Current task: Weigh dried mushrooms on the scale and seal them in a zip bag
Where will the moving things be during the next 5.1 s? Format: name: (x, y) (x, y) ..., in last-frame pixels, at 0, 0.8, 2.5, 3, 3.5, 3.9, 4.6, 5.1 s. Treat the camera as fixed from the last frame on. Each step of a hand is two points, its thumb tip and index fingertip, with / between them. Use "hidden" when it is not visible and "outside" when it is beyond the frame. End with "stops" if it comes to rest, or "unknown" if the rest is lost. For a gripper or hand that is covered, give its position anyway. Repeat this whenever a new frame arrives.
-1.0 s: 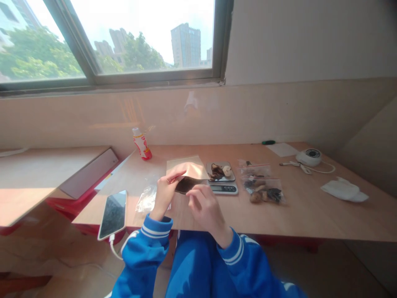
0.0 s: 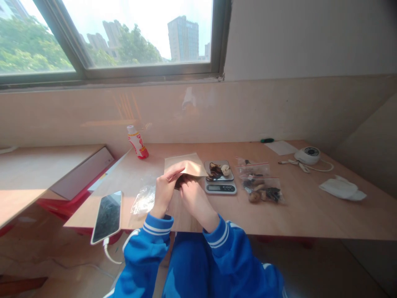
clear zip bag with red seal: (144, 202) (144, 202) (144, 202) (144, 202) (144, 202) (144, 202) (144, 202) (156, 189)
brown and tan dried mushroom slice: hidden hidden hidden hidden hidden (211, 188) (212, 174) (212, 174)
left hand: (180, 174)/(184, 168) (163, 192)/(164, 191) (182, 181)/(186, 175) (184, 182)/(188, 175) (180, 180)/(184, 175) (177, 177)/(180, 173) (164, 190)/(165, 184) (154, 185)/(151, 184)
right hand: (182, 189)/(177, 184) (195, 216)/(191, 210) unknown

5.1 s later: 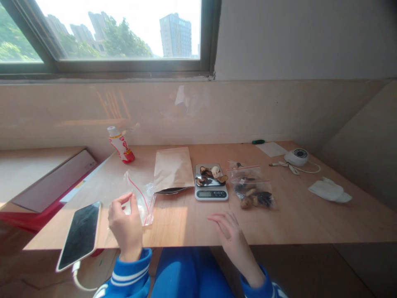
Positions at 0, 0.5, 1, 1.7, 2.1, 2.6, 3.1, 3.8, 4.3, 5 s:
clear zip bag with red seal: (139, 200) (186, 206) (187, 233) (161, 224) (155, 223) (163, 223) (169, 227) (184, 215) (194, 205) (183, 213)
brown and tan dried mushroom slice: (202, 181) (202, 181) (202, 181) (199, 181) (215, 193) (240, 212) stops
flat dark dried mushroom piece: (221, 179) (221, 179) (221, 179) (221, 179) (221, 179) (221, 179) (221, 179) (221, 179) (203, 180) hidden
thin dark dried mushroom strip: hidden hidden hidden hidden (206, 180) (206, 180) (206, 180) (206, 180) (209, 177) (213, 174)
left hand: (136, 196)/(133, 195) (185, 213)/(188, 202) (189, 224)/(191, 212) (148, 219)/(147, 216) (141, 217)/(141, 214) (150, 215)/(149, 213) (156, 216)/(156, 216) (171, 199)/(171, 198) (182, 192)/(184, 186) (168, 200)/(171, 200)
right hand: (217, 222)/(207, 218) (193, 213)/(193, 218) (193, 220)/(189, 228) (199, 182)/(198, 179) unknown

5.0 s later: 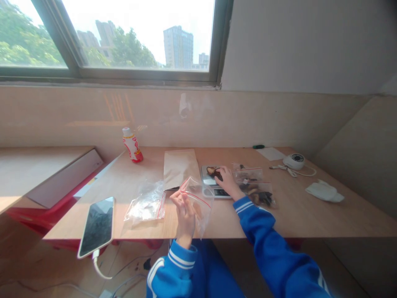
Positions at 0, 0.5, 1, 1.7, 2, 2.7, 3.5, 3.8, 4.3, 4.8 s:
clear zip bag with red seal: (197, 205) (202, 197) (202, 197) (194, 199) (193, 199) (208, 193) (219, 205) (221, 204) (223, 206) (224, 211)
round pale dried mushroom: hidden hidden hidden (200, 199) (201, 199) (211, 195) (224, 204) (224, 202) (227, 205) (228, 208)
flat dark dried mushroom piece: hidden hidden hidden hidden hidden (213, 207) (229, 226) (227, 223) (233, 225) (233, 231)
thin dark dried mushroom strip: (218, 175) (218, 161) hidden hidden hidden hidden hidden hidden hidden hidden
curled dark dried mushroom piece: (211, 171) (211, 171) (214, 164) (220, 152) (214, 160) (195, 187) (203, 214) (203, 209) (207, 214) (206, 219)
left hand: (183, 193)/(184, 195) (191, 185)/(191, 181) (188, 188)/(187, 184) (180, 192)/(178, 189) (178, 195)/(182, 189) (182, 189)/(181, 181) (188, 195)/(188, 196) (191, 185)/(191, 186) (194, 193)/(193, 194) (193, 196)/(191, 196)
right hand: (216, 177)/(215, 172) (221, 164)/(220, 163) (205, 170)/(197, 169) (217, 155)/(219, 146) (213, 173)/(207, 159) (222, 190)/(219, 183) (245, 189)/(236, 191) (249, 191)/(244, 193) (253, 192)/(245, 195) (253, 194)/(247, 197)

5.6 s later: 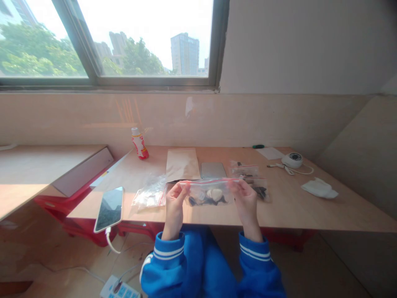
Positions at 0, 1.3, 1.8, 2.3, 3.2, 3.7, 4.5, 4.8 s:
clear zip bag with red seal: (210, 193) (201, 198) (202, 203) (204, 202) stops
round pale dried mushroom: (216, 195) (205, 200) (206, 204) (209, 203) hidden hidden hidden hidden
left hand: (189, 184)/(190, 190) (185, 188)/(186, 188) (192, 192)/(193, 190) (195, 191)/(197, 190) (205, 190)/(206, 187) (203, 187)/(204, 189) (205, 189)/(205, 192) (205, 187)/(206, 187)
right hand: (228, 182)/(228, 183) (216, 186)/(213, 187) (210, 190)/(208, 190) (213, 190)/(211, 189) (212, 187)/(209, 190) (210, 189)/(206, 191) (207, 191)/(206, 190) (209, 187)/(207, 187)

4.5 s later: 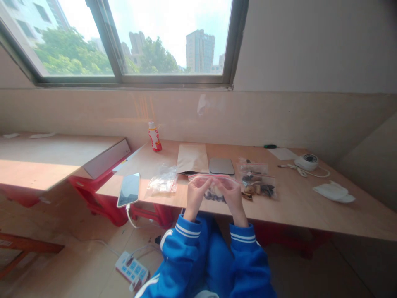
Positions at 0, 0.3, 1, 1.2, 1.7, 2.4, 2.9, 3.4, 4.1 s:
clear zip bag with red seal: (214, 187) (214, 187) (259, 189) (270, 189) (270, 185) stops
brown and tan dried mushroom slice: (247, 197) (247, 197) (247, 197) (247, 197) (245, 196) (223, 168) (223, 168) (223, 168) hidden
left hand: (213, 177)/(213, 181) (213, 176)/(214, 176) (192, 177)/(197, 181) (189, 181)/(192, 179) (181, 173)/(186, 167) (190, 160)/(190, 160) (191, 167)/(191, 167) (186, 164)/(187, 164) (179, 148)/(180, 148)

